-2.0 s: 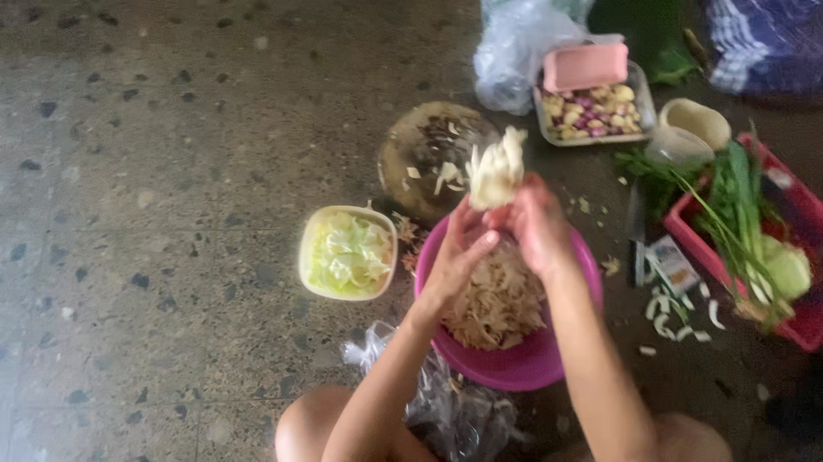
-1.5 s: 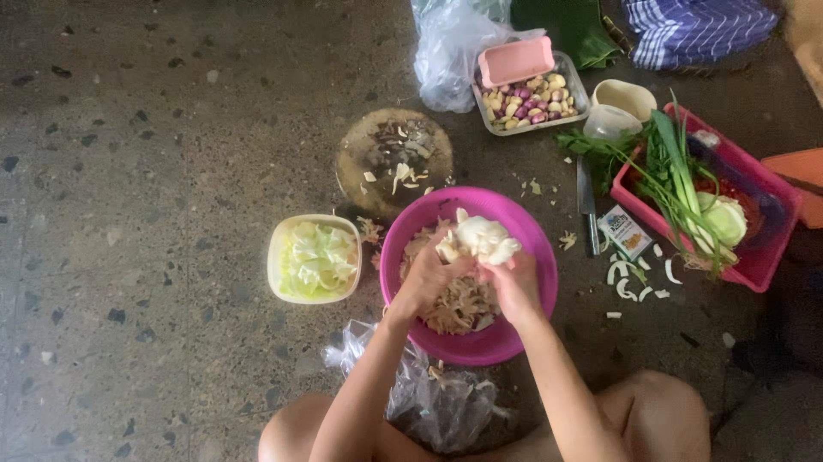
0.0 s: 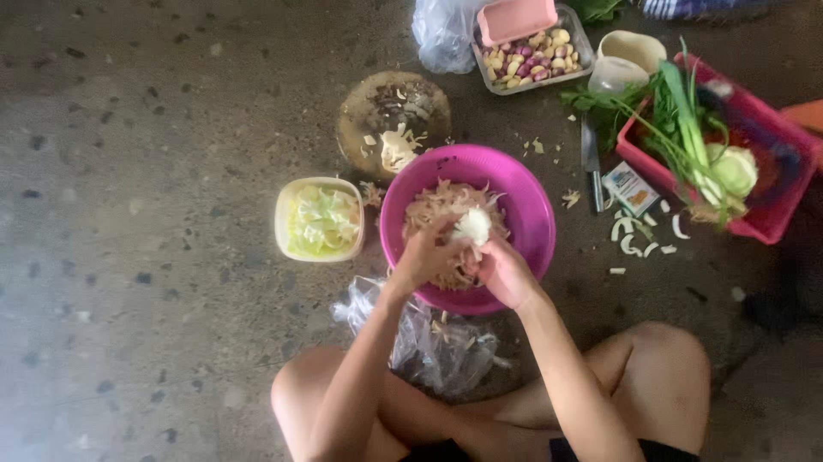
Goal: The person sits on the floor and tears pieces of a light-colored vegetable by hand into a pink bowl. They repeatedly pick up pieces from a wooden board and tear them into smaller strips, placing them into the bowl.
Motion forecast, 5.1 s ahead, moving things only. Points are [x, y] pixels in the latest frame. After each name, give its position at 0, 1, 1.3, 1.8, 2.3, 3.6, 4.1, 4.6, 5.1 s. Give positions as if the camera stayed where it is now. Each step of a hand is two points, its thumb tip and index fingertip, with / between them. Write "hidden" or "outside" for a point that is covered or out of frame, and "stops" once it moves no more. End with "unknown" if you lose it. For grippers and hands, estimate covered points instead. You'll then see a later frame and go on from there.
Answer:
white oyster mushroom piece: [472, 227] [447, 216] [452, 214] [457, 215] [452, 214] [447, 218] [439, 212] [437, 211] [447, 219]
left hand: [476, 254]/[472, 220] [462, 223]/[456, 224] [459, 228]/[455, 230] [455, 227]/[448, 231] [466, 226]/[458, 223] [455, 233]/[449, 226] [449, 222]/[441, 210] [451, 221]/[436, 204] [460, 233]/[443, 205]
right hand: [472, 240]/[476, 244] [480, 239]/[476, 227] [459, 235]/[466, 234] [468, 241]/[471, 235] [459, 228]/[463, 222] [449, 229]/[453, 216] [470, 236]/[472, 227] [466, 243]/[467, 238] [460, 224]/[456, 222]

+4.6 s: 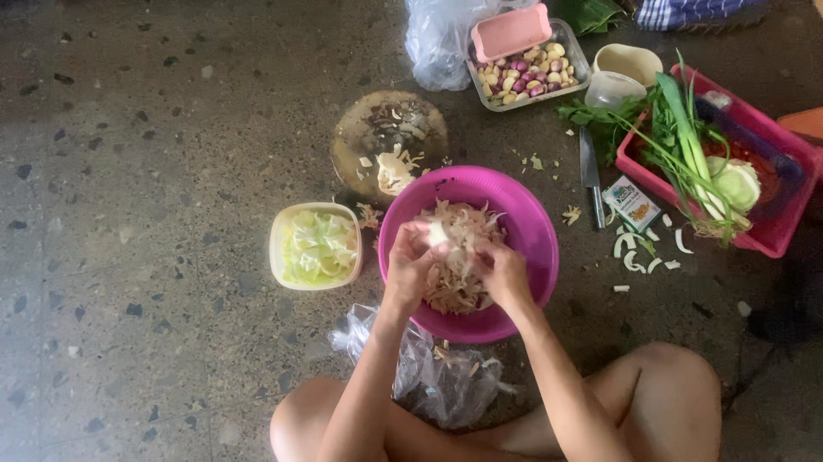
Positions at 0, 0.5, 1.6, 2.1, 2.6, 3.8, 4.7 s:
white oyster mushroom cluster: [395, 172] [395, 172] [395, 172] [395, 172] [395, 172] [389, 174] [446, 247]
white oyster mushroom piece: [436, 235] [446, 242] [448, 245] [445, 248] [419, 242] hidden hidden
left hand: [451, 245]/[435, 228] [461, 257]/[442, 228] [450, 244]/[439, 231] [455, 246]/[443, 236] [431, 237]/[426, 228] [452, 243]/[448, 238] [458, 252]/[451, 244]
right hand: [467, 264]/[467, 258] [460, 247]/[456, 245] [464, 259]/[466, 237] [459, 255]/[461, 253] [488, 258]/[482, 236] [393, 170]/[377, 152] [449, 258]/[458, 250]

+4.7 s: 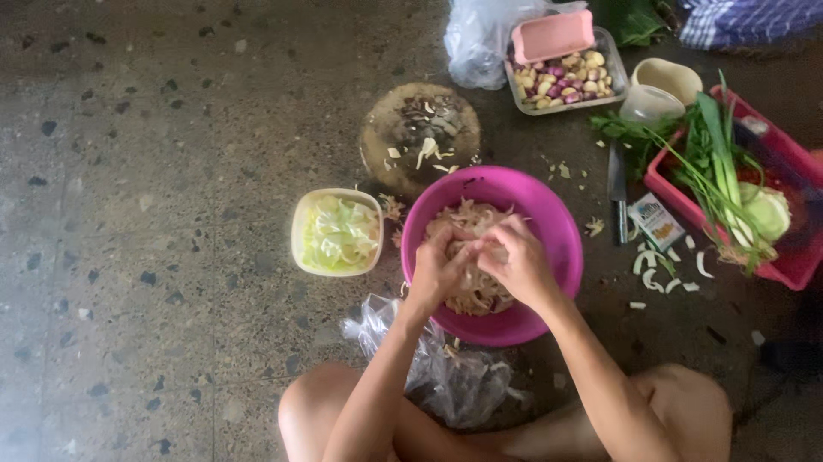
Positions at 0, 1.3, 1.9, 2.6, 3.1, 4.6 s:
right hand: [474, 254]/[483, 248] [487, 257]/[492, 244] [490, 263]/[493, 252] [491, 256]/[494, 247] [493, 256]/[492, 249] [498, 250]/[501, 236]

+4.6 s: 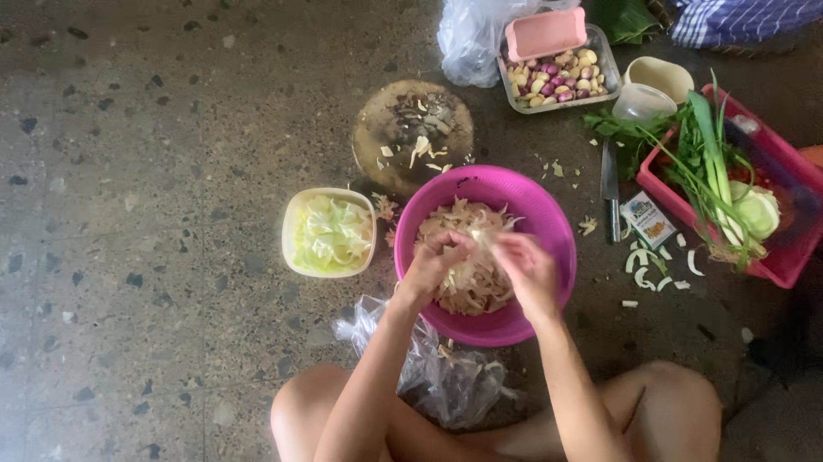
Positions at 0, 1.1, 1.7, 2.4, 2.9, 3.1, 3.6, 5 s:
left hand: [476, 244]/[476, 239] [473, 253]/[470, 236] [481, 251]/[481, 246] [480, 257]/[466, 244] [485, 259]/[475, 240] [491, 262]/[474, 243] [489, 268]/[479, 252] [482, 265]/[470, 241]
right hand: [491, 250]/[494, 236] [469, 263]/[476, 247] [477, 267]/[486, 256] [499, 243]/[496, 232] [486, 258]/[488, 242] [484, 257]/[481, 253] [483, 253]/[479, 248] [492, 235]/[497, 233]

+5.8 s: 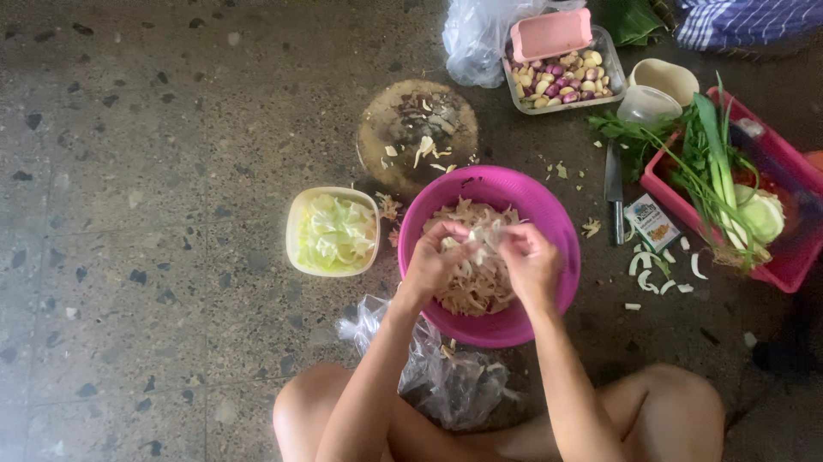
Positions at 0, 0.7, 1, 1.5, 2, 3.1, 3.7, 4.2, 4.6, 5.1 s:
white oyster mushroom cluster: [468, 239] [446, 238] [462, 238] [463, 237] [463, 233] [472, 240] [472, 238] [467, 241] [464, 242] [471, 240]
left hand: [483, 252]/[472, 235] [473, 242]/[468, 230] [475, 239]/[471, 229] [466, 237]/[477, 220] [470, 239]/[471, 214] [476, 241]/[480, 232] [475, 249]/[473, 240] [481, 259]/[474, 240] [456, 249]/[463, 218] [465, 236]/[460, 214]
right hand: [498, 240]/[496, 231] [504, 234]/[505, 230] [469, 247]/[470, 235] [478, 252]/[475, 243] [469, 250]/[467, 242] [480, 254]/[482, 233] [497, 243]/[504, 227] [511, 254]/[512, 239] [448, 260]/[465, 242] [463, 252]/[471, 240]

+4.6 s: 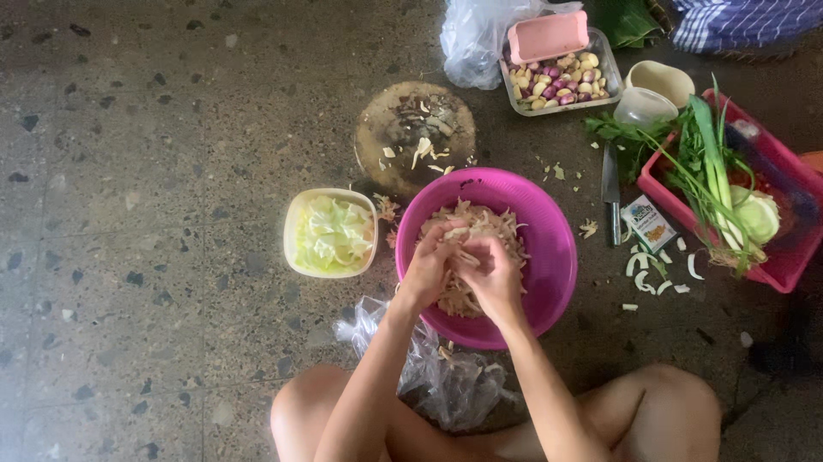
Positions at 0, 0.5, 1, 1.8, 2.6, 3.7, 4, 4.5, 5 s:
white oyster mushroom cluster: [462, 244] [468, 242] [471, 244] [471, 242] [476, 249] [479, 244] [475, 247] [472, 239] [472, 239]
left hand: [454, 250]/[460, 220] [462, 238]/[457, 216] [471, 240]/[455, 220] [466, 237]/[452, 221] [413, 218]/[407, 195] [466, 252]/[465, 243] [468, 250]/[479, 230] [472, 257]/[465, 236] [470, 248]/[465, 233]
right hand: [446, 262]/[462, 244] [460, 254]/[468, 241] [466, 257]/[465, 245] [469, 246]/[469, 238] [477, 255]/[473, 232] [481, 252]/[482, 248] [483, 266]/[481, 226] [473, 260]/[481, 232] [484, 250]/[484, 238]

